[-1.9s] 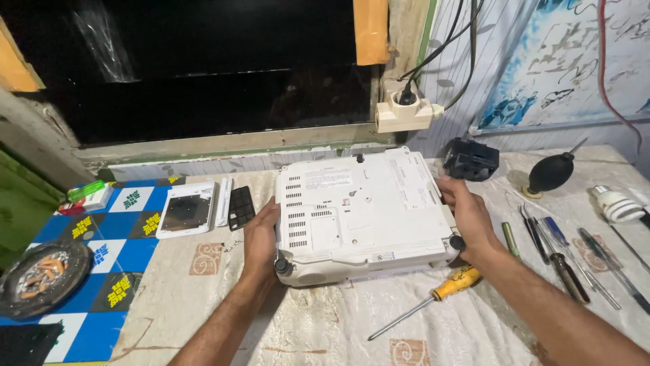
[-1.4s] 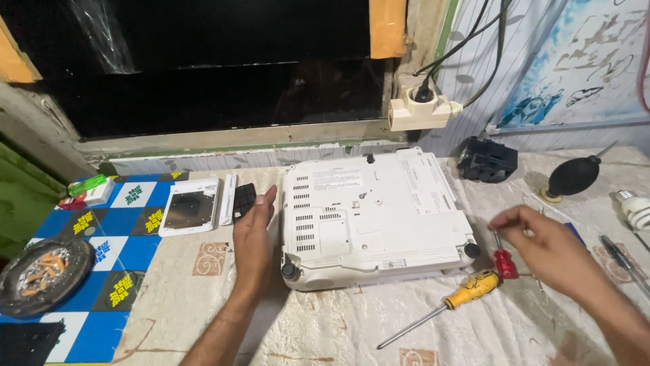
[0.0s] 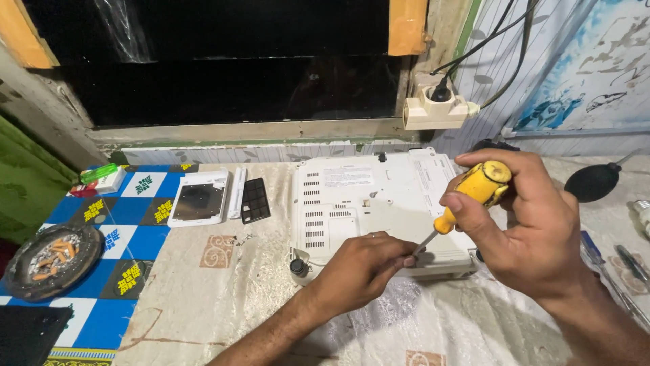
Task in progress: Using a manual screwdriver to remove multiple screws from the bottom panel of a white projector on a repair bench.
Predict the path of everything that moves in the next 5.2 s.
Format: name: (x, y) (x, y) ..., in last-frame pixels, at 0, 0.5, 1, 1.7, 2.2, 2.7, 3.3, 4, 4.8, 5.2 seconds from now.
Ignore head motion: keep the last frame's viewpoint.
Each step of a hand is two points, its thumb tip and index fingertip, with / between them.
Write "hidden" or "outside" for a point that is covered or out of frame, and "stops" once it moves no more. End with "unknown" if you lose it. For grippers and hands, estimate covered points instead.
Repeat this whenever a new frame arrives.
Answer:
yellow-handled screwdriver: (454, 210) (446, 216) (455, 233) (411, 219) (418, 215) (421, 212) (427, 220) (417, 216) (414, 208) (421, 205)
left hand: (406, 261)/(418, 251) (405, 261)/(413, 256) (414, 269)/(414, 262) (408, 264)/(405, 253) (415, 256)/(425, 233) (419, 256)/(416, 254) (408, 254)/(419, 248) (414, 257)/(408, 243) (411, 250)/(398, 246) (408, 254)/(414, 243)
right hand: (452, 195)/(467, 159) (447, 215)/(446, 163) (464, 206)/(491, 203) (434, 222)/(428, 218) (469, 184)/(443, 186) (466, 205)/(435, 190) (463, 227)/(451, 196) (447, 215)/(439, 187) (449, 216)/(453, 171) (460, 195)/(438, 171)

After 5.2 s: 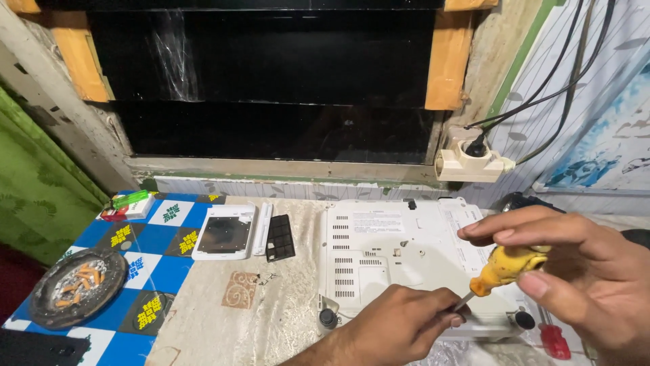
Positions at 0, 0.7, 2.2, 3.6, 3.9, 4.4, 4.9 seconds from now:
yellow-handled screwdriver: (486, 280) (479, 279) (616, 224) (580, 237) (586, 263) (581, 272) (581, 278)
left hand: (457, 320)/(461, 307) (458, 321)/(452, 314) (450, 328)/(440, 321) (335, 295)/(347, 276) (483, 341)/(464, 327) (535, 315)/(527, 309) (529, 317)/(519, 310)
right hand: (526, 271)/(502, 243) (459, 305)/(454, 230) (575, 227)/(603, 196) (557, 226)/(621, 173) (566, 255)/(634, 210) (563, 277)/(617, 230) (580, 256)/(618, 223)

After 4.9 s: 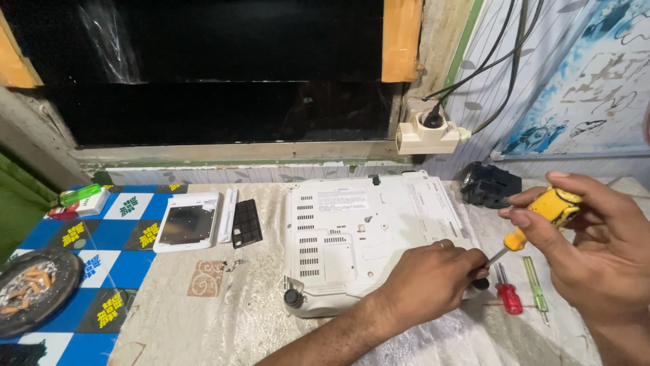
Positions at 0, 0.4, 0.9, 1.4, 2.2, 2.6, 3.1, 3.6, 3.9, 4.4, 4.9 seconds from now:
yellow-handled screwdriver: (521, 234) (524, 242) (519, 239) (522, 233) (525, 238) (526, 235) (530, 240) (521, 239) (510, 227) (498, 219) (532, 191)
left hand: (480, 276)/(473, 270) (464, 283)/(476, 273) (483, 269)/(480, 256) (491, 269)/(487, 261) (474, 281)/(490, 263) (496, 272)/(485, 266) (489, 277)/(492, 263) (496, 278)/(478, 265) (491, 273)/(480, 266) (489, 273)/(465, 279) (471, 260)/(478, 250)
right hand: (520, 213)/(552, 179) (543, 224)/(566, 197) (564, 215)/(559, 182) (548, 211)/(554, 174) (554, 209)/(547, 184) (557, 212)/(556, 182) (535, 242)/(517, 183) (501, 258)/(488, 252) (495, 253)/(476, 235) (496, 248)/(472, 215) (518, 220)/(509, 188)

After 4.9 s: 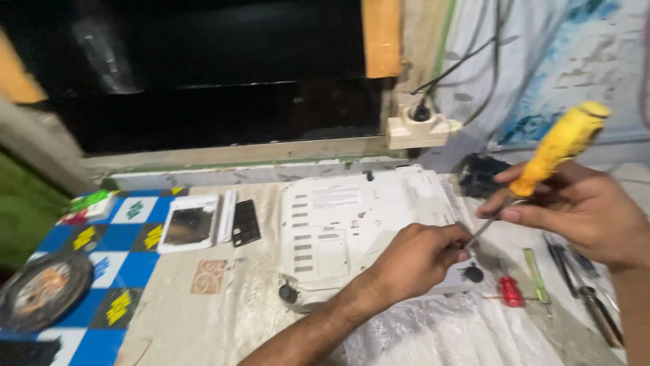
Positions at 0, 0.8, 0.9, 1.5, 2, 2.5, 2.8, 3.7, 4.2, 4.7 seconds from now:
yellow-handled screwdriver: (526, 184) (496, 177) (482, 183) (330, 233) (314, 236) (280, 246) (282, 269) (241, 284) (278, 245) (276, 242)
left hand: (466, 255)/(473, 245) (244, 257)/(238, 250) (242, 263)/(237, 259) (281, 268)/(288, 255) (299, 285)/(306, 278) (293, 290)/(299, 278) (294, 292)/(294, 287) (277, 297)/(273, 299) (307, 284)/(306, 268) (295, 283)/(301, 272)
right hand: (512, 214)/(503, 181) (483, 182)/(482, 170) (479, 181)/(467, 174) (325, 245)/(320, 225) (301, 254)/(305, 234) (270, 278)/(266, 260) (278, 298)/(265, 285) (255, 285)/(237, 287) (269, 269)/(264, 241) (271, 282)/(270, 266)

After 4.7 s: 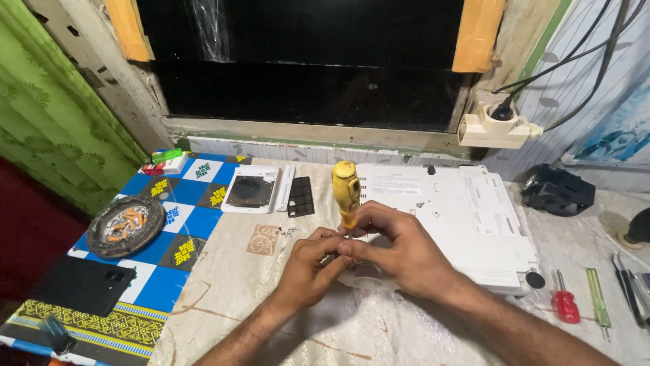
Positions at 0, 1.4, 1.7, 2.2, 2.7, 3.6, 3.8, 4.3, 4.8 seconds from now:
yellow-handled screwdriver: (348, 211) (407, 157) (457, 147) (575, 157) (486, 151) (437, 165) stops
left hand: (352, 256)/(358, 247) (308, 226)/(306, 215) (294, 228)/(290, 225) (316, 223)/(315, 218) (386, 207)/(391, 200) (422, 204)/(425, 188) (425, 198)/(425, 195) stops
right hand: (341, 246)/(340, 233) (373, 190)/(366, 176) (448, 173)/(440, 177) (537, 175)/(554, 146) (460, 169)/(470, 147) (434, 165)/(454, 130) (429, 157)/(431, 133) (430, 157)/(425, 145) (424, 145)/(442, 154)

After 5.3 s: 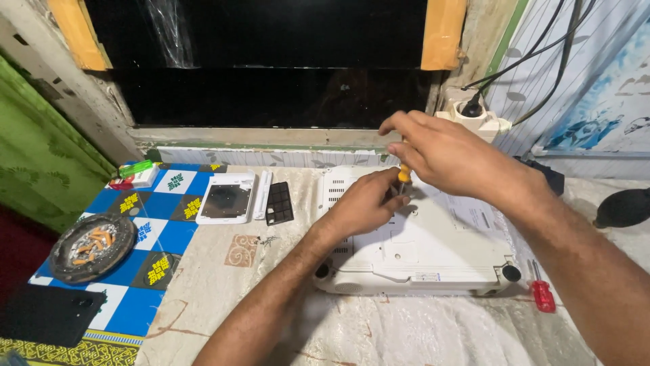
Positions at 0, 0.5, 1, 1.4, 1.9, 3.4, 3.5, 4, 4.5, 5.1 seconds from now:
yellow-handled screwdriver: (404, 173) (405, 164) (413, 171) (403, 167) (408, 173) (425, 151) (420, 157) (419, 158) (430, 144) (397, 120)
small dark screw: hidden hidden hidden hidden hidden (400, 208) (399, 207) (398, 208) (399, 207) (353, 187)
left hand: (404, 198)/(402, 191) (412, 198)/(397, 196) (401, 207)/(393, 201) (373, 189)/(386, 172) (358, 188)/(374, 174) (350, 187)/(371, 178) (336, 182)/(357, 172) (318, 180)/(337, 170) (330, 184)/(346, 176) (353, 198)/(359, 178)
right hand: (393, 155)/(389, 138) (395, 183)/(404, 167) (394, 201)/(397, 185) (394, 199)/(394, 182) (393, 200)/(394, 187) (419, 182)/(412, 142) (414, 189)/(409, 155) (412, 188)/(409, 161) (422, 172)/(421, 142) (381, 149)/(383, 119)

